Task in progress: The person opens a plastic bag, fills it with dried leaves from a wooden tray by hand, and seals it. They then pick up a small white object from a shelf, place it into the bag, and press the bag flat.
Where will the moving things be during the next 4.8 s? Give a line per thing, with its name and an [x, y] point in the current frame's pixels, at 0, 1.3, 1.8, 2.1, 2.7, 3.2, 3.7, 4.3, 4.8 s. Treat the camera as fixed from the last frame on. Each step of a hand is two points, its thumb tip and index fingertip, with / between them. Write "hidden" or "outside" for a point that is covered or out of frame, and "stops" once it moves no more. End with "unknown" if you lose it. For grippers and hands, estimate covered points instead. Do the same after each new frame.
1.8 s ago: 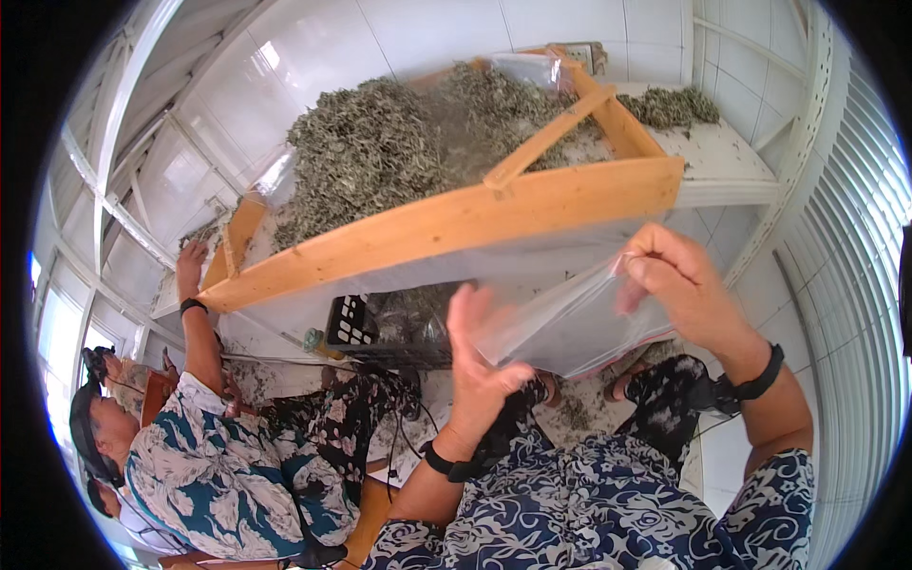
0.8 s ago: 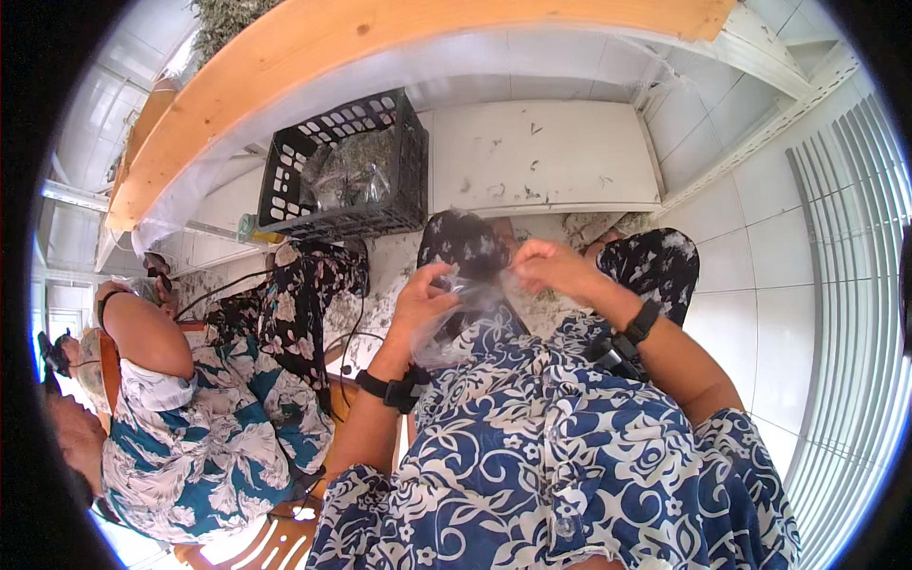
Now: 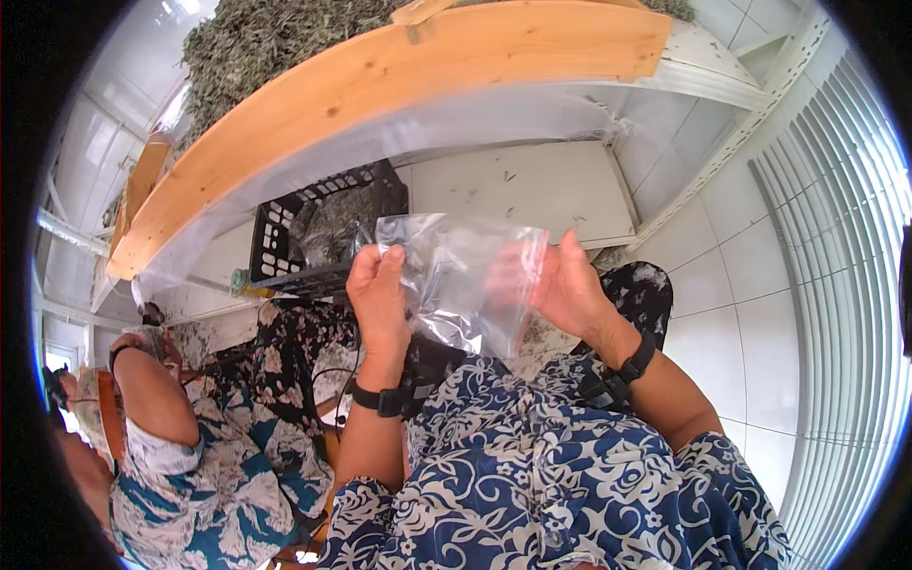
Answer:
clear plastic zip bag: [460, 281] [504, 301] [487, 286] [495, 260] [508, 253] [511, 263] [504, 261] [503, 286] [517, 296]
left hand: [394, 242]/[391, 259] [499, 270]/[504, 277] [464, 258]/[472, 263] [476, 258]/[481, 262] [497, 266]/[498, 266] [508, 277]/[508, 279] [494, 263]/[478, 251] [473, 270]/[469, 237] [485, 275]/[489, 261]
right hand: [551, 228]/[495, 243] [497, 293]/[513, 285] [496, 267]/[497, 274] [517, 266]/[513, 267] [513, 283]/[517, 279] [524, 267]/[524, 273] [520, 270]/[522, 268] [526, 270]/[529, 268] [541, 286]/[542, 279]

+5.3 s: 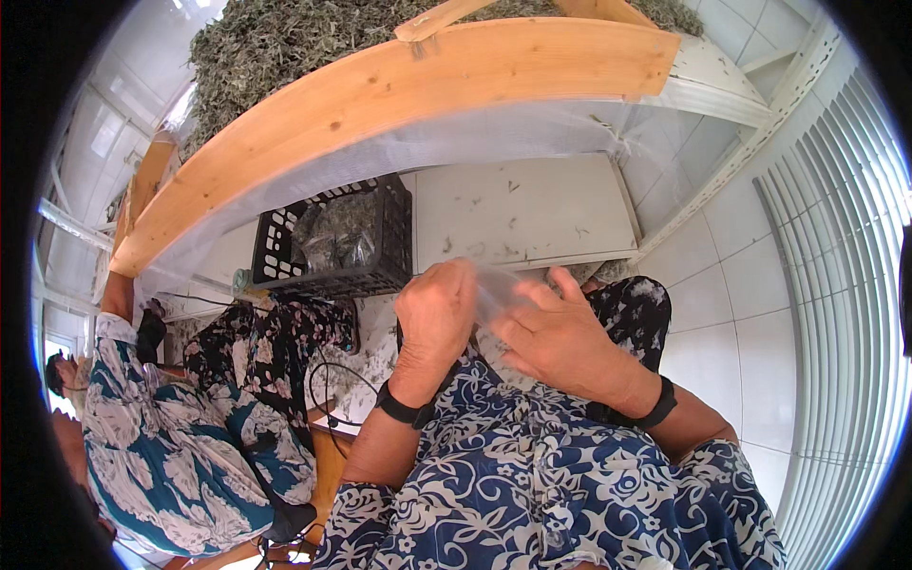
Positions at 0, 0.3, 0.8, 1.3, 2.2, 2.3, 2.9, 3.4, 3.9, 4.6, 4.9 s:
clear plastic zip bag: [494, 299] [494, 294] [496, 292] [483, 368] [524, 291] [530, 298] [538, 296] [537, 289] [514, 274] [551, 326] [569, 307]
handful of dried leaves: hidden hidden hidden hidden outside outside outside outside [705, 26] [585, 307] [590, 297]
left hand: [466, 267]/[461, 276] [447, 267]/[447, 259] [445, 314]/[469, 289] [439, 355]/[442, 351] [467, 311]/[485, 306] [476, 316]/[495, 308] [489, 314]/[504, 304] [488, 307]/[505, 298] [464, 291]/[479, 285] [513, 325]/[523, 322] [541, 324]/[556, 322]
right hand: [517, 343]/[506, 328] [539, 322]/[533, 317] [543, 313]/[540, 297] [532, 357]/[538, 348] [705, 107]/[706, 97] [687, 62]/[689, 57] [587, 1]/outside [571, 4]/outside [700, 39]/[693, 19] [583, 330]/[564, 284] [588, 316]/[588, 282]

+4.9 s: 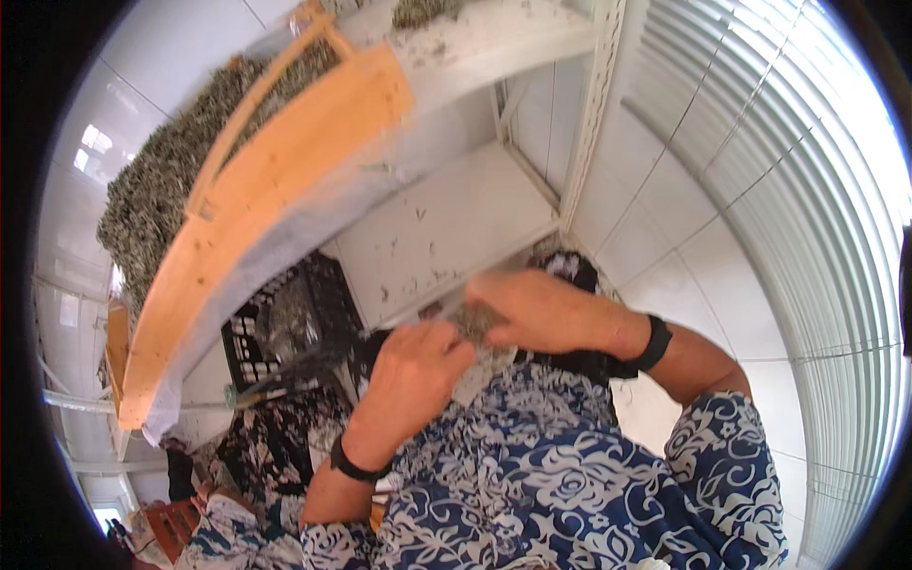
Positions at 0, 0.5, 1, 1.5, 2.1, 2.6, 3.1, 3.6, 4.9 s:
clear plastic zip bag: [467, 335] [466, 348] [463, 333] [442, 340] [428, 337] [429, 328] [417, 324] [415, 314] [455, 357]
handful of dried leaves: [416, 11] [416, 11] [416, 11] [416, 11] [416, 11] [419, 4] [413, 31] [414, 13] hidden
left hand: [449, 360]/[461, 353] [438, 359]/[458, 350] [420, 344]/[440, 334] [407, 346]/[427, 336] [391, 347]/[399, 342] [389, 351]/[401, 345] [384, 349]/[395, 341] [375, 344]/[392, 336] [446, 376]/[453, 369]
right hand: [493, 333]/[481, 302] [498, 336]/[463, 315] [499, 339]/[476, 315] [466, 355]/[475, 343] [467, 354]/[463, 342] [449, 6]/outside [432, 22]/[401, 13] [416, 18]/[408, 5] [471, 360]/[442, 339]

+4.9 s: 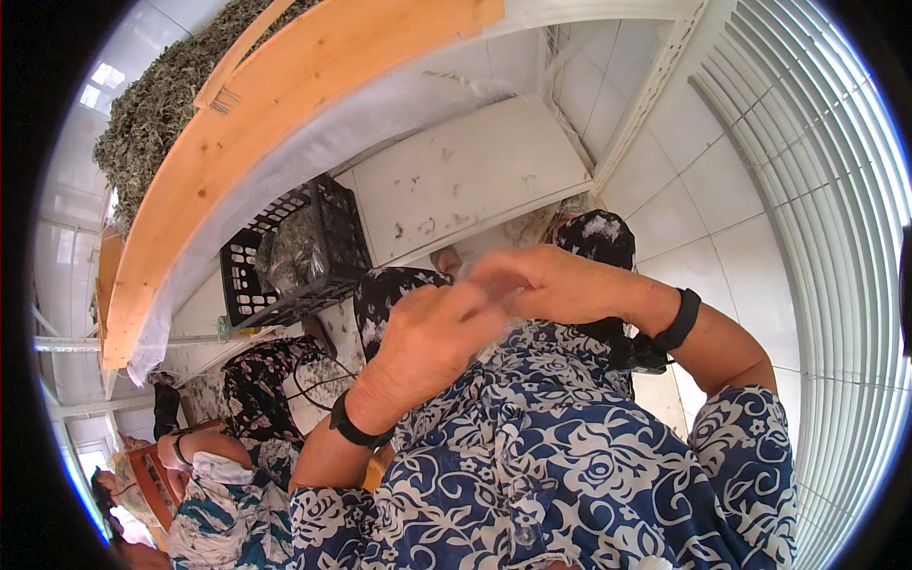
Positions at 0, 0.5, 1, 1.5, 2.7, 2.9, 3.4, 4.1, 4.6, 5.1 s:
clear plastic zip bag: [492, 302] [460, 306] [421, 250] [434, 270] [446, 296] [459, 314] [440, 309] [445, 288] [447, 297] [477, 297]
left hand: [478, 323]/[489, 316] [439, 322]/[430, 307] [417, 317]/[429, 239] [428, 320]/[407, 228] [404, 319]/[376, 228] [464, 334]/[444, 229] [449, 318]/[444, 263] [478, 315]/[455, 245] [465, 312]/[461, 292] [463, 319]/[457, 298]
right hand: [508, 308]/[477, 281] [497, 310]/[488, 299] [431, 258]/[439, 238] [483, 305]/[450, 286] [485, 295]/[452, 279] [461, 322]/[449, 316] [447, 279]/[465, 252] [441, 342]/[432, 328] [441, 271]/[417, 237] [465, 260]/[465, 242]

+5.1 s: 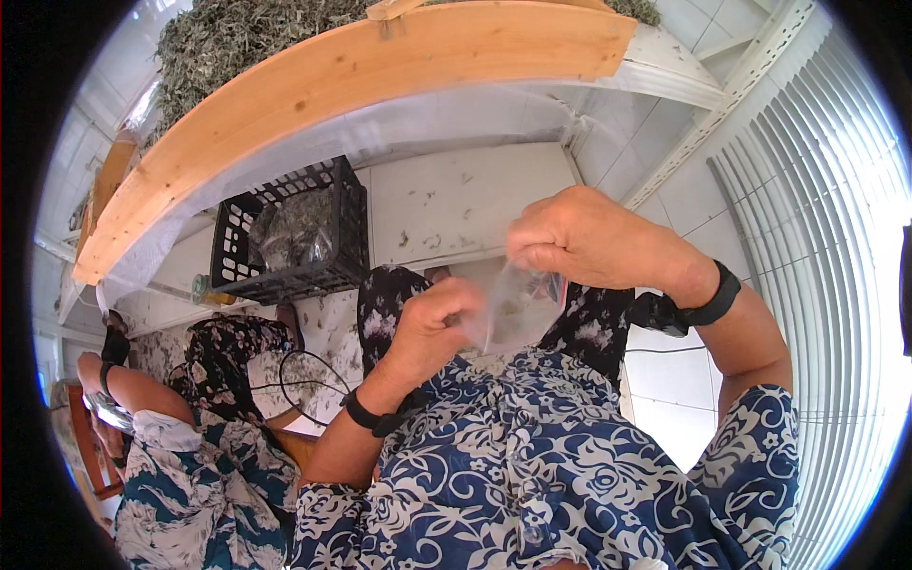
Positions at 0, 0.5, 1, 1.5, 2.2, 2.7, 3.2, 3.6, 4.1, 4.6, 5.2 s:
clear plastic zip bag: [516, 304] [492, 293] [485, 268] [501, 283] [512, 267] [497, 277] [497, 271] [487, 273] [504, 294] [504, 301] [510, 310]
handful of dried leaves: hidden hidden hidden hidden outside outside [628, 4] [669, 42] [549, 273] [529, 287] hidden
left hand: [486, 326]/[485, 304] [479, 322]/[472, 279] [465, 315]/[438, 243] [444, 318]/[434, 303] [455, 290]/[454, 278] [457, 297]/[456, 289] [454, 289]/[460, 281] [437, 289]/[439, 286] [455, 306]/[466, 301] [464, 322]/[477, 319] [479, 332]/[488, 328]
right hand: [526, 260]/[525, 245] [562, 260]/[545, 226] [567, 281]/[582, 259] [573, 272]/[591, 259] [585, 239]/[591, 220] [619, 5]/outside [617, 9]/[629, 3] [687, 50]/[668, 48] [551, 300]/[528, 268] [542, 302]/[523, 273] [525, 339]/[521, 335]

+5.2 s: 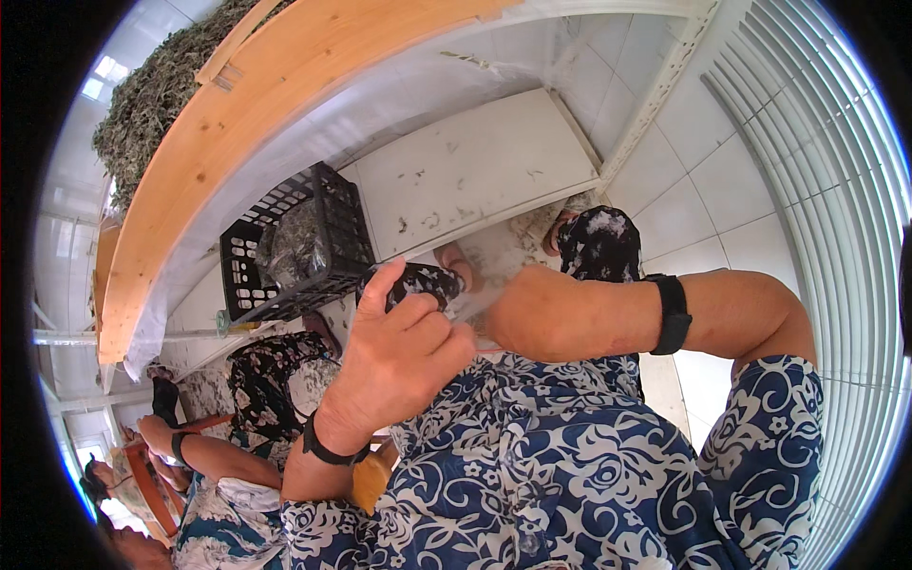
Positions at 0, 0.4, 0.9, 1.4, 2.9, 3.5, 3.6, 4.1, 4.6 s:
clear plastic zip bag: [477, 313] [471, 308] [477, 297] [460, 278] [483, 338] [457, 344] [450, 342] [430, 314] [407, 283]
handful of dried leaves: outside outside outside outside [491, 334] hidden hidden hidden hidden
left hand: [449, 342]/[455, 338] [434, 331]/[439, 327] [424, 309]/[432, 312] [416, 302]/[428, 299] [449, 354]/[459, 348] [460, 386]/[468, 382] [453, 384]/[459, 379] [382, 308]/[375, 282] [359, 320]/[388, 226]
right hand: [516, 327]/[512, 322] [508, 327]/[507, 313] outside outside [507, 336]/[486, 317] [461, 375]/[450, 362] [458, 365]/[447, 352] [444, 333]/[453, 316] [402, 257]/[392, 234]

